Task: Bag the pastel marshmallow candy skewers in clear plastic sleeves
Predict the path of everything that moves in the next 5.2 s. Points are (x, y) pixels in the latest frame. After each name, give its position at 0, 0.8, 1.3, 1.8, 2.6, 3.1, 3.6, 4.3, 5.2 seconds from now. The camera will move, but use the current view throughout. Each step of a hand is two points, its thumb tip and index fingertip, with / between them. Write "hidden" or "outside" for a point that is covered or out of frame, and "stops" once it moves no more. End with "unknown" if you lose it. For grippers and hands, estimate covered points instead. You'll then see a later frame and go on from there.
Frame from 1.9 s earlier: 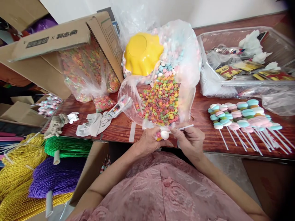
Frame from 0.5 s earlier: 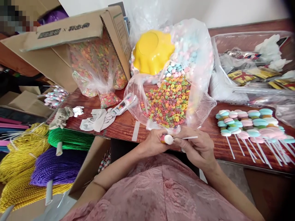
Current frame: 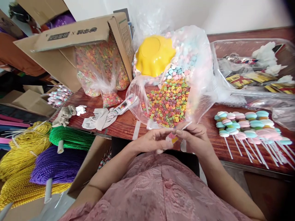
pastel marshmallow skewer: (169, 141) (162, 132) (165, 133) (161, 138) (154, 145) (170, 143) (164, 147) (167, 141) (165, 141)
clear printed plastic sleeve: (170, 141) (162, 132) (165, 133) (161, 138) (154, 145) (170, 143) (164, 147) (167, 141) (165, 141)
gold twist tie: hidden hidden hidden hidden hidden hidden hidden (176, 131) (168, 129)
left hand: (176, 148)/(178, 140) (168, 119)/(163, 123) (166, 124)/(169, 126) (170, 127)/(166, 134) (167, 139)/(161, 144) (176, 143)/(173, 149) (173, 142)/(168, 147) (175, 135)/(174, 135) (173, 133)/(169, 137)
right hand: (175, 131)/(174, 135) (177, 118)/(180, 110) (167, 125)/(166, 124) (181, 125)/(180, 122) (171, 140)/(165, 136) (198, 132)/(192, 135) (202, 128)/(199, 130) (175, 136)/(175, 139) (177, 138)/(167, 133)

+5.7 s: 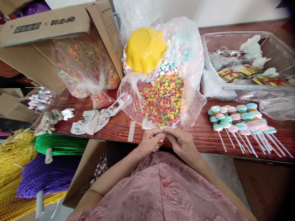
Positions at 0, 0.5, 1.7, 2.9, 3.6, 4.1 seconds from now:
pastel marshmallow skewer: (160, 141) (168, 133) (165, 146) (152, 135) hidden hidden
clear printed plastic sleeve: (160, 141) (168, 133) (165, 146) (152, 135) hidden hidden
gold twist tie: (161, 128) (166, 129) (170, 154) (155, 130) hidden hidden
left hand: (167, 134)/(165, 139) (172, 135)/(168, 142) (163, 146)/(161, 143) (152, 139)/(154, 137) (108, 166)/(109, 162) (160, 130)/(162, 128)
right hand: (169, 134)/(162, 131) (171, 136)/(172, 139) (175, 153)/(176, 156) (154, 132)/(159, 135) (177, 138)/(177, 143) (211, 135)/(207, 135)

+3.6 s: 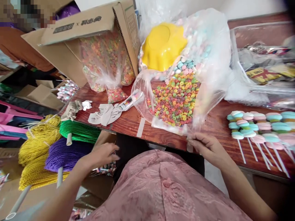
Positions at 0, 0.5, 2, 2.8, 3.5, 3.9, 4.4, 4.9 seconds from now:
pastel marshmallow skewer: (242, 124) (242, 124) hidden (199, 148) (197, 143) (206, 140) (194, 144) (191, 148)
clear printed plastic sleeve: hidden (172, 125) (172, 132) (175, 140) (172, 139) (174, 137) (173, 138) (171, 142)
left hand: (117, 157)/(118, 153) (171, 130)/(172, 128) (170, 133)/(167, 135) (173, 141)/(170, 143) (170, 144)/(166, 144) (173, 144)/(164, 143) (173, 146)/(164, 144) (170, 145)/(164, 146)
right hand: (188, 140)/(188, 145) (230, 142)/(224, 142) unknown

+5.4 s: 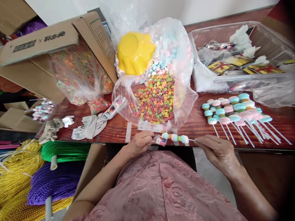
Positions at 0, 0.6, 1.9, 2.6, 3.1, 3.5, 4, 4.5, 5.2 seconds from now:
pastel marshmallow skewer: (175, 138) (161, 152) (181, 127) (177, 135) (187, 132) (182, 139) (193, 128) (165, 113) (165, 114)
clear printed plastic sleeve: (158, 141) (158, 131) (158, 127) (157, 135) (161, 137) (160, 137) (162, 135) (166, 134) (166, 140)
left hand: (154, 143)/(153, 144) (158, 139)/(152, 141) (157, 131)/(152, 135) (159, 141)/(153, 144) (159, 142)/(154, 144) (157, 139)/(154, 143) (159, 141)/(155, 144) (165, 139)/(161, 140) (163, 143)/(161, 146)
right hand: (199, 142)/(194, 142) (183, 146)/(180, 147) (210, 136)/(203, 133) (205, 138)/(199, 137) (212, 141)/(211, 140) (209, 146)/(205, 145) (208, 142)/(210, 141) (174, 127)/(173, 128) (178, 133)/(176, 136)

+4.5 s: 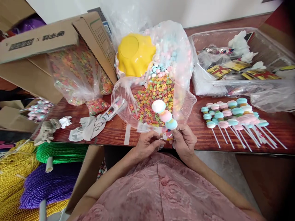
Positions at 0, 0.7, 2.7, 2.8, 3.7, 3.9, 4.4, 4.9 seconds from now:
pastel marshmallow skewer: (165, 116) (166, 118) (161, 154) (161, 151) (156, 140) (156, 141) (153, 140) (152, 144)
clear printed plastic sleeve: (165, 138) (166, 144) (156, 156) (156, 153) (152, 141) (154, 142) (151, 140) (150, 145)
left hand: (165, 143)/(160, 143) (163, 147)/(160, 150) (168, 170)/(159, 156) (167, 166)/(158, 156) (154, 148)/(152, 146) (160, 152)/(158, 146) (158, 149)/(154, 146) (160, 158)/(159, 149)
right hand: (174, 131)/(173, 131) (178, 137)/(176, 140) (179, 147)/(185, 145) (177, 146)/(182, 146) (178, 135)/(175, 135) (173, 137)/(170, 139) (168, 135)/(173, 141) (163, 138)/(166, 143)

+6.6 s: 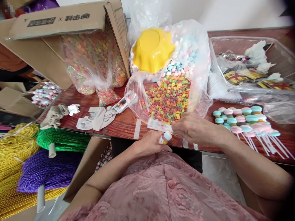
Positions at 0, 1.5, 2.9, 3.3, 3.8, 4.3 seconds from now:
pastel marshmallow skewer: (165, 138) (162, 138) (159, 130) (159, 136) (155, 144) (160, 139)
clear printed plastic sleeve: (163, 139) (162, 138) (159, 130) (159, 136) (155, 144) (160, 139)
left hand: (172, 151)/(170, 140) (171, 151)/(167, 144) (162, 116)/(164, 121) (166, 123)/(164, 132) (171, 136)/(163, 143) (173, 133)/(165, 140)
right hand: (176, 130)/(179, 134) (170, 136)/(174, 139) (163, 122)/(164, 124) (164, 119)/(164, 123) (172, 137)/(167, 135) (174, 134)/(168, 130)

